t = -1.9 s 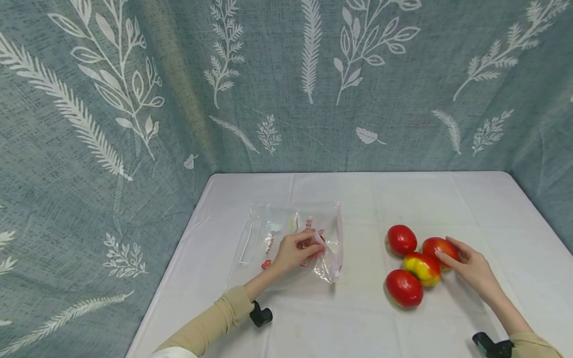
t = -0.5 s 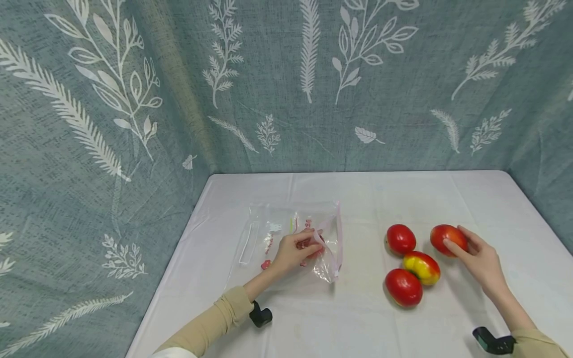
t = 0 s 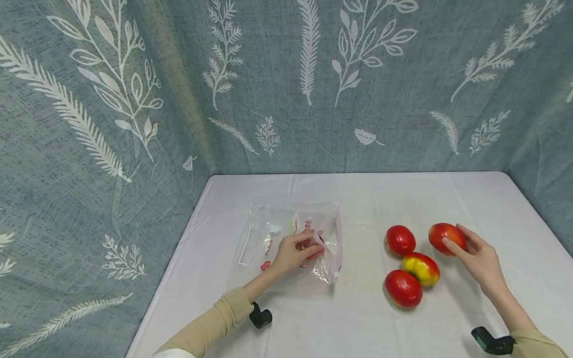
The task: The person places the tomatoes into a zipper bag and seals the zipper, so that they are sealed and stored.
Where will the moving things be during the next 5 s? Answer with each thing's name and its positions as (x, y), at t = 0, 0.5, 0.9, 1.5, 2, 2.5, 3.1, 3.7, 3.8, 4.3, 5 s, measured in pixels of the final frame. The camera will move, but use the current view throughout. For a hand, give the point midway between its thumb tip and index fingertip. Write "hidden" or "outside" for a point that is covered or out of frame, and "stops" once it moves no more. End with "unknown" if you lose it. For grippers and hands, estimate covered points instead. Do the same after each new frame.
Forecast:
orange-red tomato: (447, 239) (438, 234) (427, 230) (407, 227) (391, 228) (380, 228) (365, 231) (350, 239) (349, 240) (346, 244) (343, 244)
right hand: (437, 230) (427, 225) (415, 222) (395, 218) (379, 219) (367, 220) (352, 222) (336, 230) (335, 231) (331, 234) unknown

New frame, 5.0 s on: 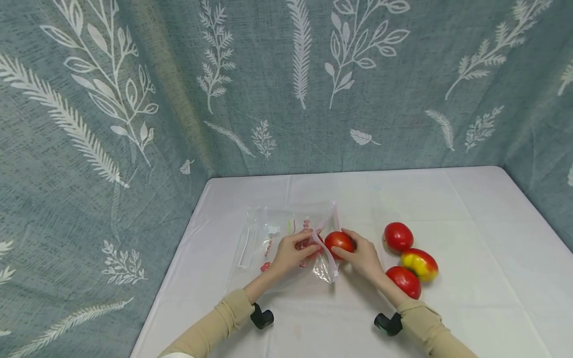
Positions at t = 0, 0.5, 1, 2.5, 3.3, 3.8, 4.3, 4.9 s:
orange-red tomato: (340, 245) (339, 245) (334, 244) (327, 243) (322, 244) stops

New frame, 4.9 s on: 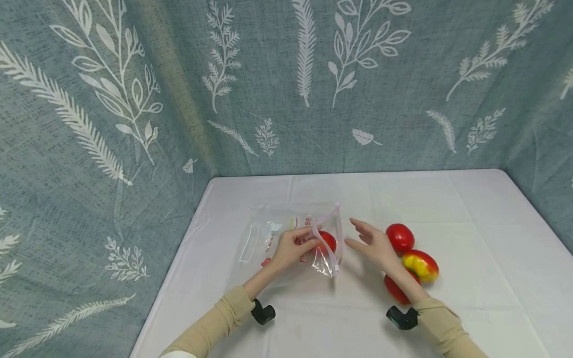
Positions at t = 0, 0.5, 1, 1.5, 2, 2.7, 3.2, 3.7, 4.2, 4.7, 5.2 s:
right hand: (334, 228) (342, 224) (358, 219) (373, 214) (387, 212) (396, 219) (389, 225) (388, 229) unknown

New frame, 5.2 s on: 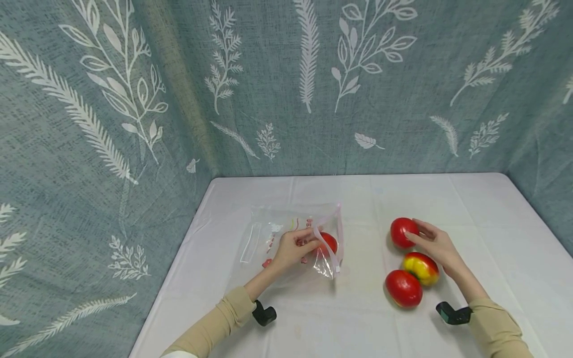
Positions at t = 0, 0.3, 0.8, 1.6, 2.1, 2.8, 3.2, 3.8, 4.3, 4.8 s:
red tomato: (405, 233) (405, 229) (408, 224) (398, 223) (388, 225) (376, 229) (367, 230) (357, 235) (352, 239) (349, 244)
right hand: (394, 224) (395, 220) (401, 216) (391, 215) (382, 217) (368, 220) (359, 221) (347, 226) (342, 230) (340, 235)

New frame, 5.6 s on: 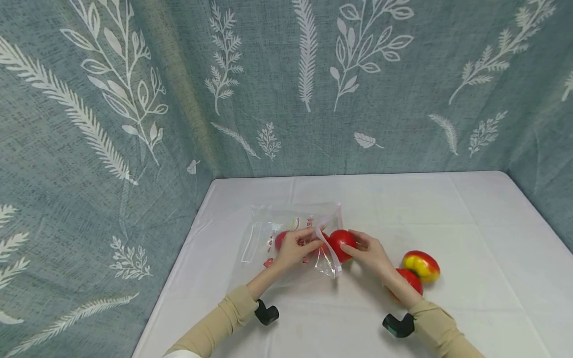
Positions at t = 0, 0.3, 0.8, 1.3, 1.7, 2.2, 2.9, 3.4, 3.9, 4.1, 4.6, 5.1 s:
orange-red tomato: (314, 243) (310, 243) (305, 241) (300, 241) (295, 239) stops
red tomato: (342, 245) (337, 245) (332, 245) (325, 246) (318, 250) stops
red tomato: (286, 242) (282, 242) (276, 242) (271, 241) stops
right hand: (333, 235) (328, 236) (321, 239) (315, 238) (310, 241) (308, 242) (313, 241) (321, 237) (325, 233) (327, 232) (331, 230) (336, 226)

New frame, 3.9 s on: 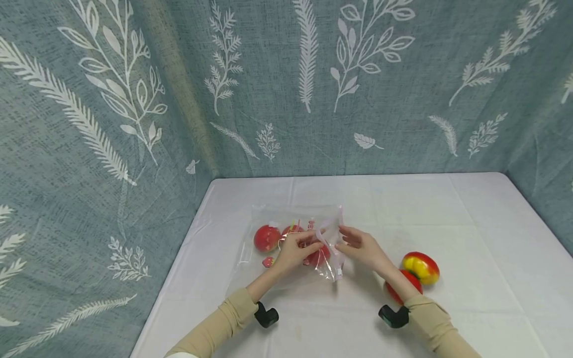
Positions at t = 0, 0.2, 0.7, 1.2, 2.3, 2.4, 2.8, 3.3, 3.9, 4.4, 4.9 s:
right hand: (325, 234) (327, 233) (331, 231) (336, 228) (374, 219) (379, 220) (392, 226) (402, 242) (403, 256) stops

